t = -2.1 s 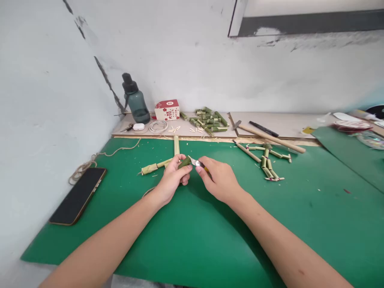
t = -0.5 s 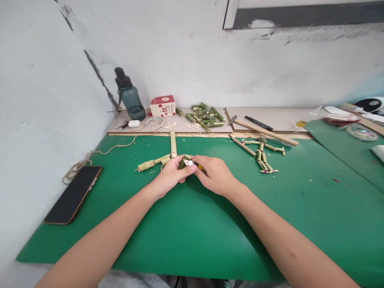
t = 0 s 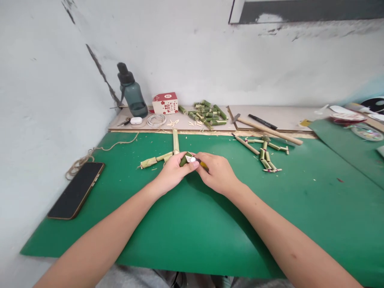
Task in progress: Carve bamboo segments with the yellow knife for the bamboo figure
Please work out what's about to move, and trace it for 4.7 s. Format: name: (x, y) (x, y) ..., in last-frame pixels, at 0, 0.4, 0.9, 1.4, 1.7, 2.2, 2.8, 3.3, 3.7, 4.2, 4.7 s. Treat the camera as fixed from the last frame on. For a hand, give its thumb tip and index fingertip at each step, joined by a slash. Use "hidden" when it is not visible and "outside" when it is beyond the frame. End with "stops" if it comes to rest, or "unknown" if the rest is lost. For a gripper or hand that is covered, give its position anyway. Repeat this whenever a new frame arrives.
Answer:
yellow utility knife: (201, 163) (203, 161) (204, 162) (202, 162) (202, 162) (205, 159) (209, 159) (219, 145) (218, 145) (228, 141) (227, 141)
short green bamboo segment: (184, 160) (183, 159) (183, 159) (183, 158) (182, 157) (182, 157) (182, 156) (180, 154) (182, 151) (184, 155) (198, 169)
left hand: (202, 164)/(198, 159) (201, 162)/(194, 164) (201, 162)/(195, 160) (198, 161)/(191, 162) (196, 158)/(191, 160) (196, 159)/(193, 157) (195, 159)/(191, 158) (184, 146)/(190, 152) (192, 150)/(189, 152) (197, 158)/(183, 155) (202, 173)/(197, 174)
right hand: (196, 163)/(192, 162) (198, 161)/(196, 160) (197, 161)/(197, 162) (194, 163)/(194, 161) (196, 164)/(192, 156) (198, 159)/(196, 159) (199, 157)/(201, 150) (212, 146)/(211, 146) (213, 147)/(214, 143) (222, 140)/(224, 137) (221, 140)/(222, 137)

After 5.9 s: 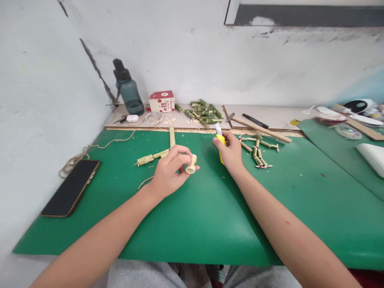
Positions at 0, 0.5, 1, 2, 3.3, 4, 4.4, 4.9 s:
yellow utility knife: (220, 139) (220, 139) (220, 139) (221, 140) hidden hidden (229, 146) (229, 146)
short green bamboo segment: (191, 164) (193, 165) (191, 164) (185, 160) (149, 133) (143, 131) (143, 131) (147, 132)
left hand: (198, 168)/(190, 166) (198, 170)/(194, 169) (198, 170)/(188, 166) (194, 167)/(187, 158) (156, 132)/(152, 135) (149, 126)/(146, 130) (149, 127)/(147, 131) (153, 129)/(150, 131)
right hand: (215, 139)/(217, 135) (214, 139)/(216, 135) (214, 139)/(215, 135) (215, 140)/(217, 137) (206, 152)/(205, 152) (202, 144)/(188, 144) (214, 141)/(203, 136) (210, 144)/(203, 139)

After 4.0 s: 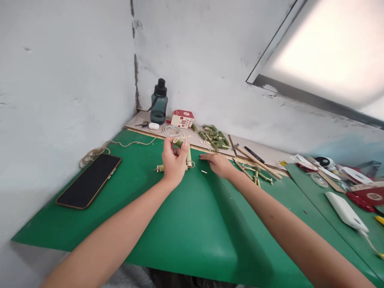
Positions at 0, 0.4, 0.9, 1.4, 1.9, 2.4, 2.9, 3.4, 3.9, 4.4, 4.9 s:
short green bamboo segment: (179, 143) (179, 143) (181, 144) (180, 144) (177, 143) (178, 144) (176, 142) (183, 148) (183, 149) (187, 152) (191, 156)
left hand: (187, 141)/(180, 142) (187, 141)/(181, 143) (189, 144)/(182, 144) (188, 144)/(181, 144) (185, 141)/(178, 142) (187, 143)/(179, 142) (186, 142)/(177, 141) (192, 148)/(182, 146) (192, 150)/(182, 148) (197, 154)/(186, 151) (199, 159)/(191, 155)
right hand: (213, 164)/(200, 161) (224, 164)/(213, 157) (221, 166)/(214, 160) (222, 165)/(218, 165) (219, 164)/(215, 159) (215, 171)/(207, 165) (231, 195)/(222, 183) (208, 281)/(197, 228) outside/(179, 283) outside/(191, 277) (244, 159)/(220, 148)

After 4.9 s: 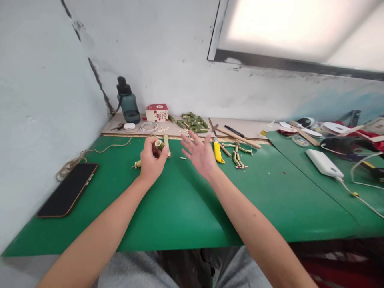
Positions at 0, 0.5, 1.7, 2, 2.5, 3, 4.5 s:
yellow utility knife: (217, 150) (217, 150) (209, 148) (208, 145) (199, 142) (197, 149) (187, 150)
short green bamboo segment: (160, 145) (178, 154) (172, 148) (170, 149) (168, 151) (168, 152) (169, 149)
left hand: (168, 146)/(160, 144) (183, 159)/(178, 152) (177, 153)/(174, 148) (174, 150)/(173, 149) (174, 153)/(168, 149) (175, 152)/(166, 152) (178, 149)/(177, 147)
right hand: (206, 136)/(188, 131) (219, 136)/(196, 130) (205, 152)/(205, 140) (207, 154)/(207, 137) (200, 151)/(203, 135) (199, 151)/(196, 140) (187, 149)/(183, 153)

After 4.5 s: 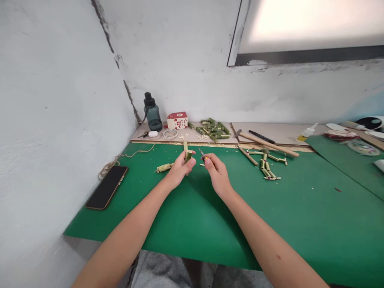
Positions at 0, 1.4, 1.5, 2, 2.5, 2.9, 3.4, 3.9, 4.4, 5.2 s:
yellow utility knife: (205, 158) (205, 167) stops
left hand: (196, 158)/(195, 155) (201, 164)/(196, 160) (201, 164)/(196, 161) (200, 164)/(190, 165) stops
right hand: (206, 158)/(202, 161) (197, 166)/(196, 168) (197, 166)/(196, 169) (196, 165)/(196, 168) (196, 165)/(196, 167) (197, 165)/(196, 165) (197, 165)/(197, 164) (199, 163)/(199, 161) (199, 163)/(197, 162) (197, 165)/(196, 166)

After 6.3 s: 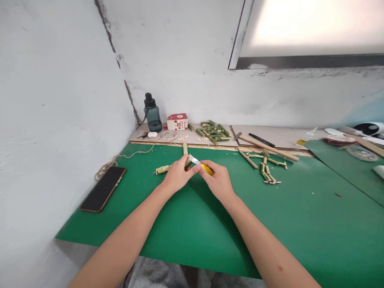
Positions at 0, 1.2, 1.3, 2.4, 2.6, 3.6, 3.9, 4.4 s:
right hand: (198, 166)/(197, 166) (198, 167)/(196, 170) (198, 167)/(196, 170) (197, 168)/(196, 174) (197, 169)/(196, 174) (198, 169)/(197, 172) (200, 171)/(198, 170) (200, 170)/(197, 169)

